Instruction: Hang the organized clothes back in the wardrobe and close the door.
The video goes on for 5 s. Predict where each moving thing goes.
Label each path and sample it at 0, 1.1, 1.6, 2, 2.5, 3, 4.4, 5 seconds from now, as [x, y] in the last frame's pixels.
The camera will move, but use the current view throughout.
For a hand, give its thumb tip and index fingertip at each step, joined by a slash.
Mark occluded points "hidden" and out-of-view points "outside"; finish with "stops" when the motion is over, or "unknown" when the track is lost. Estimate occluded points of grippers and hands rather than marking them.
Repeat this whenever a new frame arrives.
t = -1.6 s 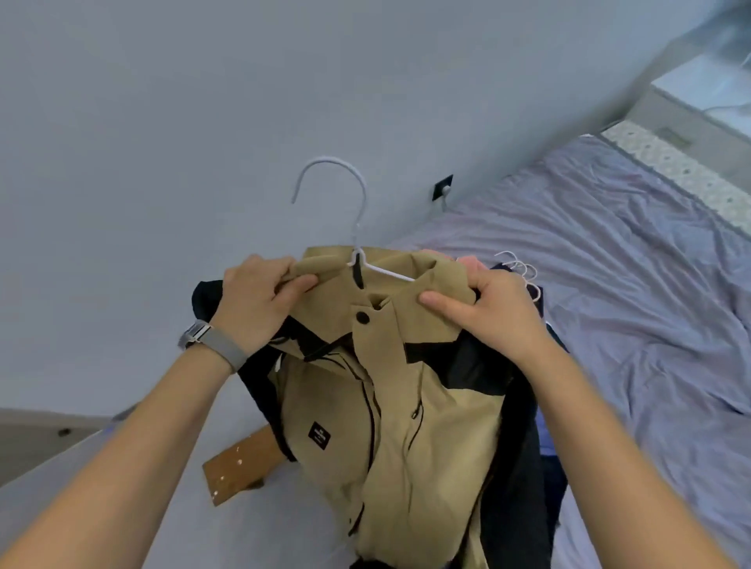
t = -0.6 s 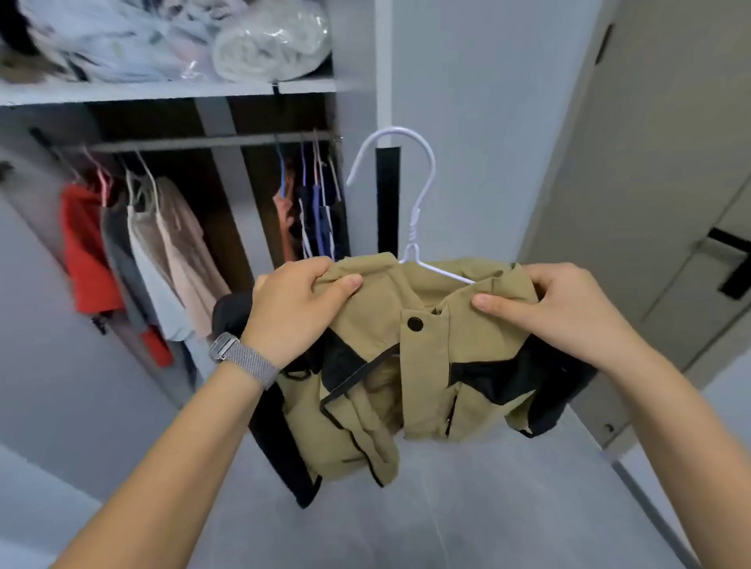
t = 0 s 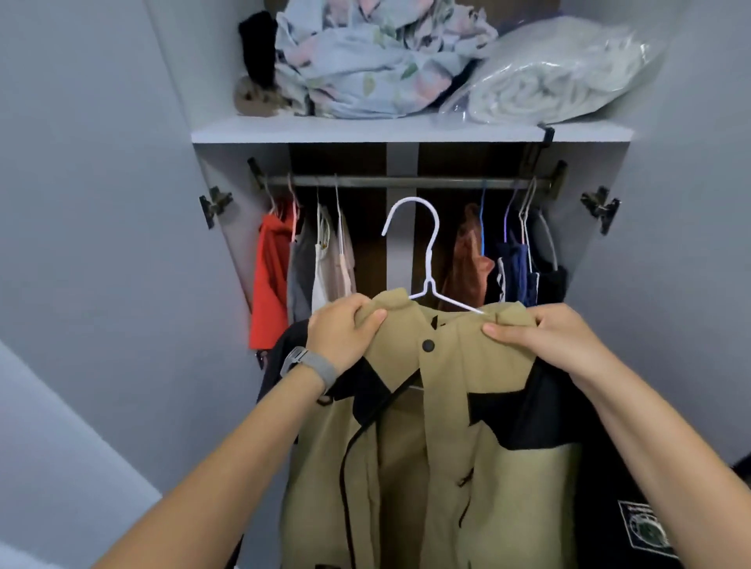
khaki and black jacket on hanger: [428, 446] [393, 331] [376, 343] [363, 311] stops
left hand: [382, 308]/[372, 319] [322, 282]/[334, 280] [348, 267]/[356, 268] [469, 393]/[484, 391] unknown
right hand: [479, 330]/[490, 336] [371, 219]/[374, 236] [363, 287]/[368, 291] [516, 451]/[518, 455] unknown

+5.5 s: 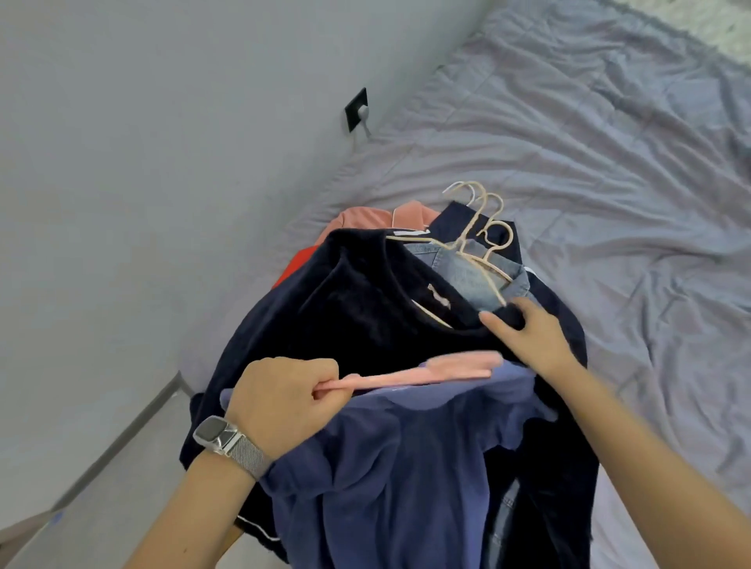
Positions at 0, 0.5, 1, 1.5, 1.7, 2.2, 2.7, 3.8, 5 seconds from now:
purple-blue T-shirt on pink hanger: [393, 469] outside hidden hidden hidden hidden hidden hidden hidden
dark navy velvet top on hanger: [375, 323] [338, 440] outside hidden hidden hidden hidden hidden hidden
left hand: [352, 380]/[304, 400] outside unknown
right hand: [482, 315]/[497, 318] outside unknown

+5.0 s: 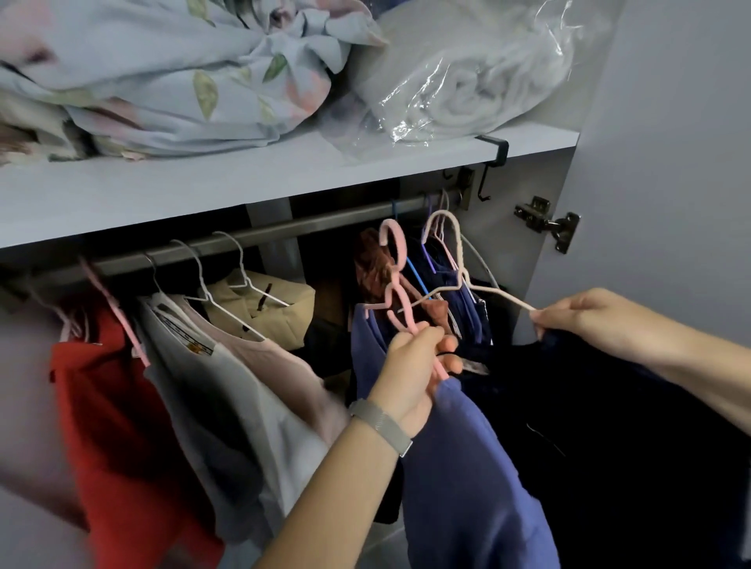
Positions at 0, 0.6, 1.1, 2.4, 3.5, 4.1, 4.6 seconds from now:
purple-blue T-shirt on pink hanger: [458, 469] [366, 488] [351, 485] outside outside [327, 374] [301, 366]
dark navy velvet top on hanger: [598, 458] [473, 439] [499, 434] [631, 508] [458, 490] [406, 364] [375, 359]
left hand: [441, 330]/[436, 329] [351, 383]/[352, 379] [338, 397]/[329, 399] [475, 495]/[483, 505] [357, 417]/[367, 437] [270, 259]/[283, 289] [268, 285]/[274, 313]
right hand: [523, 312]/[539, 343] [434, 326]/[443, 351] [479, 306]/[494, 334] [573, 370]/[575, 400] [408, 370]/[404, 395] [393, 294]/[383, 308] [372, 286]/[363, 296]

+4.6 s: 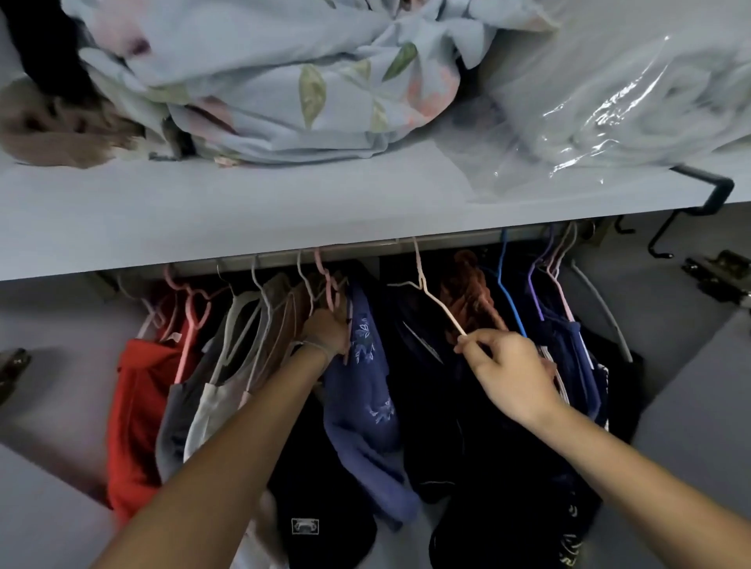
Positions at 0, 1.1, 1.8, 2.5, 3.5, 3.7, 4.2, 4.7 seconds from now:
purple-blue T-shirt on pink hanger: [366, 411] [322, 461] [323, 487] hidden hidden hidden hidden hidden
dark navy velvet top on hanger: [458, 434] [371, 448] [354, 505] hidden hidden hidden hidden hidden
left hand: [344, 304]/[345, 335] [243, 369]/[245, 367] [333, 369]/[321, 352] unknown
right hand: [467, 338]/[453, 348] [362, 348]/[347, 306] [375, 391]/[374, 391] unknown

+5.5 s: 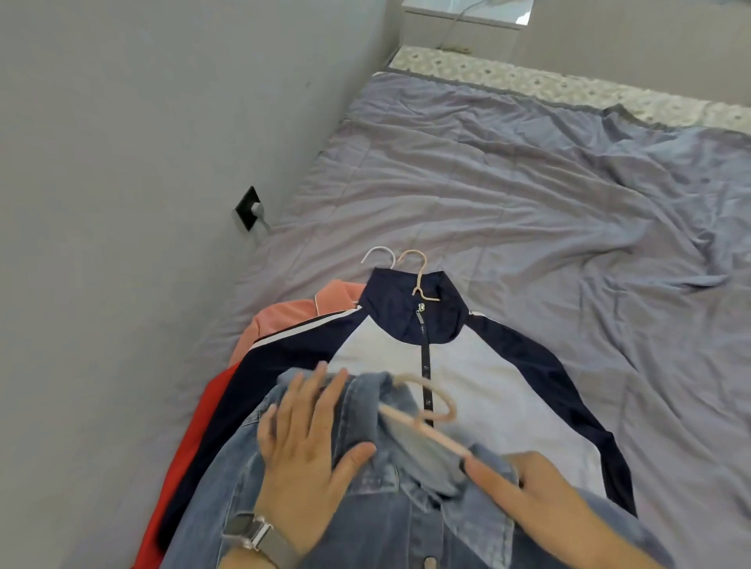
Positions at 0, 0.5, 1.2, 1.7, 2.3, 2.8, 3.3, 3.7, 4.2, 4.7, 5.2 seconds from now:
blue denim jacket on hanger: [405, 499] [419, 523] [396, 534] [418, 552] outside hidden hidden hidden hidden hidden hidden
navy and white track jacket on hanger: [440, 375] [440, 375] [461, 398] [527, 483] hidden hidden hidden hidden hidden hidden hidden
left hand: [369, 441]/[347, 372] [395, 444]/[369, 450] [409, 463]/[383, 443] [463, 505]/[413, 494] unknown
right hand: [466, 460]/[521, 490] [517, 344]/[531, 306] [518, 453]/[577, 477] [541, 527]/[574, 541] unknown

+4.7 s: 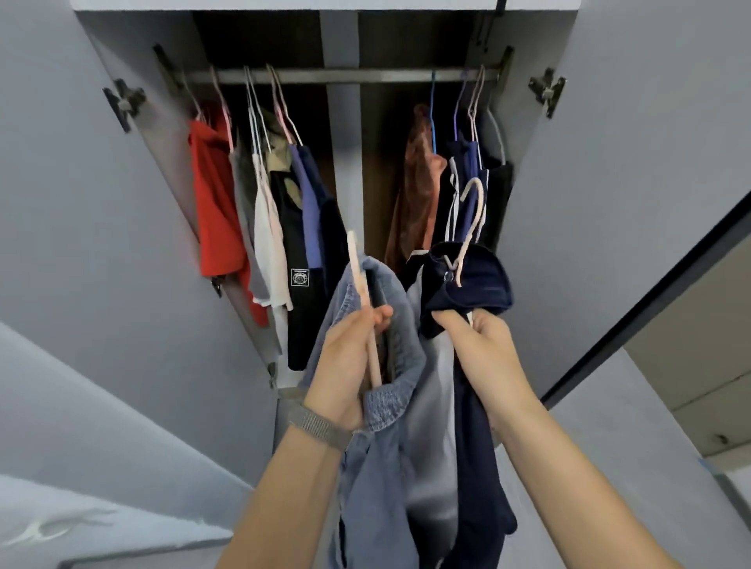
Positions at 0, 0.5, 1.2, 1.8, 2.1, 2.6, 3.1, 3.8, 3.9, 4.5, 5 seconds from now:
blue denim jacket on hanger: [370, 434] [374, 272] [397, 184] [366, 221] [348, 242] [325, 271] [364, 212] [306, 197] [306, 198] [311, 204] [307, 198]
navy and white track jacket on hanger: [458, 417] [444, 241] [486, 160] [459, 200] [404, 229] [371, 221] [423, 194] [380, 179] [373, 174] [352, 189] [338, 197]
left hand: [379, 305]/[400, 312] [382, 159]/[378, 171] [436, 110]/[436, 120] unknown
right hand: [433, 307]/[474, 333] [399, 164]/[425, 188] [441, 120]/[457, 142] [396, 170]/[410, 170] [331, 176]/[351, 191] [356, 161]/[366, 168] [407, 139]/[415, 154] [399, 141]/[408, 144] [391, 137]/[400, 139] [346, 116]/[344, 128] [330, 145]/[336, 146]

